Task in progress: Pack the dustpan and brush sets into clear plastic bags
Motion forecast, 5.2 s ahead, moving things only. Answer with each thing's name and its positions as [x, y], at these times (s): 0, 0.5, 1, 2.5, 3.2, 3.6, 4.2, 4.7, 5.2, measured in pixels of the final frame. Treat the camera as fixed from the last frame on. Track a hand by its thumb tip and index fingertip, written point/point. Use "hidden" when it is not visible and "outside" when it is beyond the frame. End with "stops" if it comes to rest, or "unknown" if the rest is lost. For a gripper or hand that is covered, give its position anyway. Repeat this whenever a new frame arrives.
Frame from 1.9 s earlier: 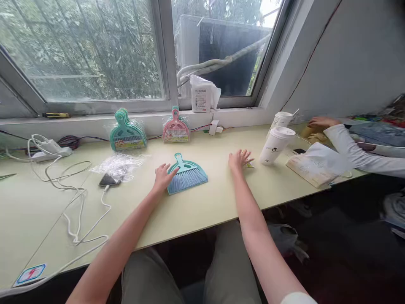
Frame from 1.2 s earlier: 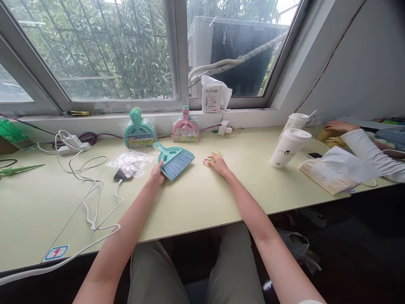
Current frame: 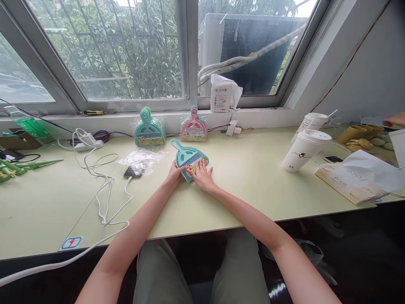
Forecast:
teal dustpan and brush set: [190, 159] [187, 155] [189, 156] [196, 165] [192, 158] [191, 153] [194, 147] stops
yellow printed label card: [197, 166] [193, 161] [194, 163] [203, 163] [197, 162] [198, 157] [202, 155] [199, 157] [199, 157]
clear plastic bag: [142, 160] [142, 160] [142, 160] [159, 160] [173, 148] [166, 139] [185, 143] [188, 145] [191, 145]
left hand: [189, 167]/[184, 159] [184, 164]/[181, 155] [185, 164]/[183, 156] [164, 167]/[168, 159] [180, 161]/[183, 156] [167, 150]/[161, 146] [195, 164]/[193, 153] [188, 160]/[177, 152] [188, 161]/[176, 150]
right hand: [188, 169]/[197, 160] [198, 161]/[204, 156] [195, 165]/[198, 160] [206, 167]/[205, 162] [198, 164]/[199, 160] [199, 161]/[200, 157] [201, 159]/[203, 157] [199, 160]/[202, 157] [203, 156]/[203, 156]

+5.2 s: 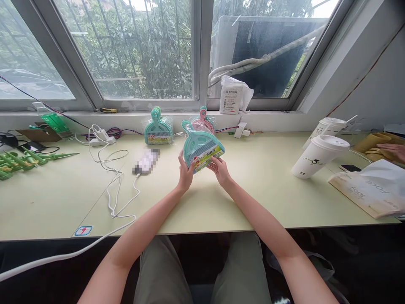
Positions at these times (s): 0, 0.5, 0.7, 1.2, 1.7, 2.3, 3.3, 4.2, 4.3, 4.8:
teal dustpan and brush set: [201, 147] [207, 149] [207, 148] [208, 144] [200, 151] [188, 159] [201, 151] [194, 155] [195, 157] [201, 158]
yellow printed label card: [206, 157] [209, 161] [209, 161] [211, 152] [204, 159] [194, 166] [204, 159] [196, 160] [196, 162] [202, 166]
clear plastic bag: [199, 144] [206, 145] [206, 145] [208, 143] [200, 151] [188, 159] [201, 153] [194, 157] [195, 158] [201, 158]
left hand: [195, 160]/[184, 149] [200, 164]/[190, 151] [199, 164]/[189, 151] [200, 161]/[199, 152] [186, 152]/[193, 150] [183, 154]/[196, 152] [196, 161]/[195, 154] [188, 161]/[188, 157] [189, 163]/[190, 160] [195, 164]/[195, 159]
right hand: [211, 157]/[211, 156] [220, 152]/[218, 155] [220, 151]/[217, 153] [216, 155]/[217, 152] [208, 160]/[208, 156] [200, 166]/[200, 162] [208, 162]/[211, 158] [209, 166]/[204, 157] [210, 163]/[204, 161] [212, 162]/[216, 153]

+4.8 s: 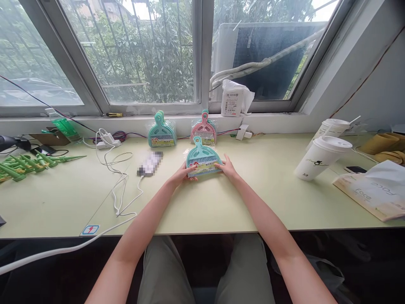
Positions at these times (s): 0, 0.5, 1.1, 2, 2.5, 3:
teal dustpan and brush set: [203, 160] [201, 155] [170, 140] [158, 137] stops
yellow printed label card: [204, 167] [200, 165] [168, 148] [158, 145] stops
clear plastic bag: [203, 160] [201, 155] [170, 140] [158, 137] stops
pink dustpan: [204, 130] [204, 130] [204, 130] [204, 130] [205, 134] [203, 157]
pink brush with white bristles: [204, 129] [204, 129] [204, 129] [204, 129] [205, 133] [202, 155]
yellow printed label card: [207, 139] [207, 139] [207, 139] [207, 139] [204, 142] [205, 165]
clear plastic bag: [204, 130] [204, 130] [204, 130] [204, 130] [205, 134] [203, 159]
left hand: [197, 166]/[197, 161] [189, 163]/[189, 163] [165, 161]/[168, 157] [170, 160]/[174, 158] [175, 162]/[181, 159] [181, 166]/[184, 160]
right hand: [214, 164]/[218, 155] [211, 166]/[217, 163] [182, 149]/[184, 145] [186, 137]/[189, 136] [214, 139]/[217, 140] [214, 155]/[218, 154]

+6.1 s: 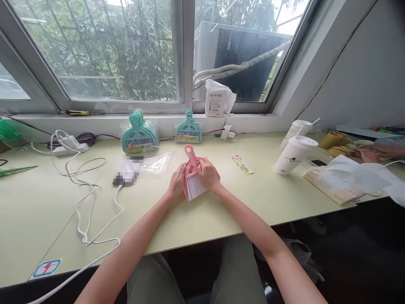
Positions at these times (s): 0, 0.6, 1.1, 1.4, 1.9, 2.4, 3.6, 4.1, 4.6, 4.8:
pink dustpan: [194, 177] [190, 175] [188, 169] [191, 173] [215, 189] [214, 185] [195, 170] [164, 157] [178, 162] [183, 163]
pink brush with white bristles: [194, 175] [196, 174] [214, 168] [223, 174] [213, 175] [213, 182] [195, 168] [164, 155] [177, 160] [181, 162]
yellow printed label card: [242, 165] [242, 165] [242, 165] [242, 165] [242, 165] [242, 165] [242, 165] [200, 173] [221, 148] [202, 154]
right hand: [200, 164]/[197, 167] [197, 164]/[201, 164] [211, 161]/[213, 159] [223, 166]/[225, 165] [210, 167]/[210, 168] [205, 178]/[206, 177] [212, 156]/[211, 155] [201, 167]/[199, 165] [220, 153]/[218, 148] [207, 157]/[207, 145]

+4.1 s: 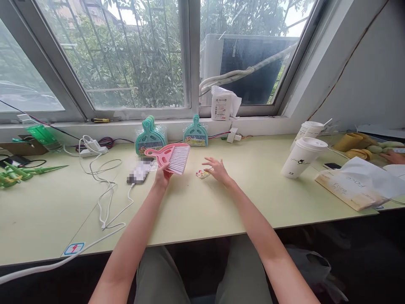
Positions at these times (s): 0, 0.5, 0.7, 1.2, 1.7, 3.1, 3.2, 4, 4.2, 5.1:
pink dustpan: [171, 158] [183, 162] [188, 163] [188, 162] [191, 162] [199, 167] [196, 168] [191, 168] [193, 168] [196, 156]
pink brush with white bristles: [171, 156] [183, 161] [186, 163] [186, 161] [188, 160] [197, 166] [194, 168] [188, 166] [191, 166] [194, 155]
yellow printed label card: [203, 173] [223, 150] [203, 155] [192, 169] [196, 168] [205, 168] [202, 169] [196, 171] [198, 171] [201, 163]
clear plastic bag: [152, 165] [152, 165] [152, 165] [152, 165] [152, 165] [165, 165] [162, 166] [161, 157] [162, 152] [182, 149]
left hand: [170, 163]/[169, 158] [180, 167]/[177, 159] [184, 166]/[182, 158] [188, 173]/[183, 158] [190, 169]/[186, 157] [169, 167]/[167, 167] [167, 167]/[167, 167] [164, 159]/[165, 158] [167, 158]/[168, 157] [182, 161]/[182, 152]
right hand: [205, 168]/[203, 167] [224, 155]/[222, 150] [210, 158]/[210, 147] [191, 173]/[193, 162] [196, 166]/[196, 163] [206, 169]/[205, 165] [204, 170]/[203, 166] [198, 172]/[197, 168] [197, 171]/[197, 166] [199, 164]/[201, 161]

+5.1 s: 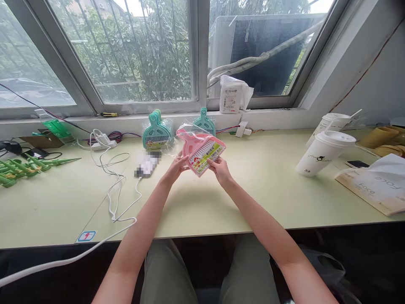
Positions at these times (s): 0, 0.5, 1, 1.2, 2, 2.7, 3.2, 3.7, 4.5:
pink dustpan: [202, 150] [204, 148] [204, 148] [200, 150] [200, 159] [191, 146] [158, 139] [154, 137] [153, 137]
pink brush with white bristles: [201, 149] [203, 147] [203, 147] [199, 148] [199, 157] [192, 144] [158, 138] [154, 136] [153, 136]
yellow printed label card: [208, 157] [211, 157] [210, 157] [204, 158] [200, 169] [191, 155] [159, 147] [155, 147] [156, 148]
clear plastic bag: [188, 141] [202, 147] [203, 149] [199, 151] [199, 160] [191, 146] [157, 139] [154, 137] [153, 137]
left hand: [189, 155]/[188, 145] [200, 161]/[205, 155] [200, 159]/[202, 153] [196, 162]/[197, 155] [194, 163]/[197, 157] [165, 165]/[171, 162] [168, 169]/[173, 168] stops
right hand: [206, 158]/[208, 156] [207, 157]/[210, 154] [208, 157]/[211, 154] [210, 156]/[207, 159] [211, 165]/[213, 154] [199, 157]/[205, 152] [169, 145]/[173, 142] [165, 144]/[169, 137] [168, 140]/[172, 133]

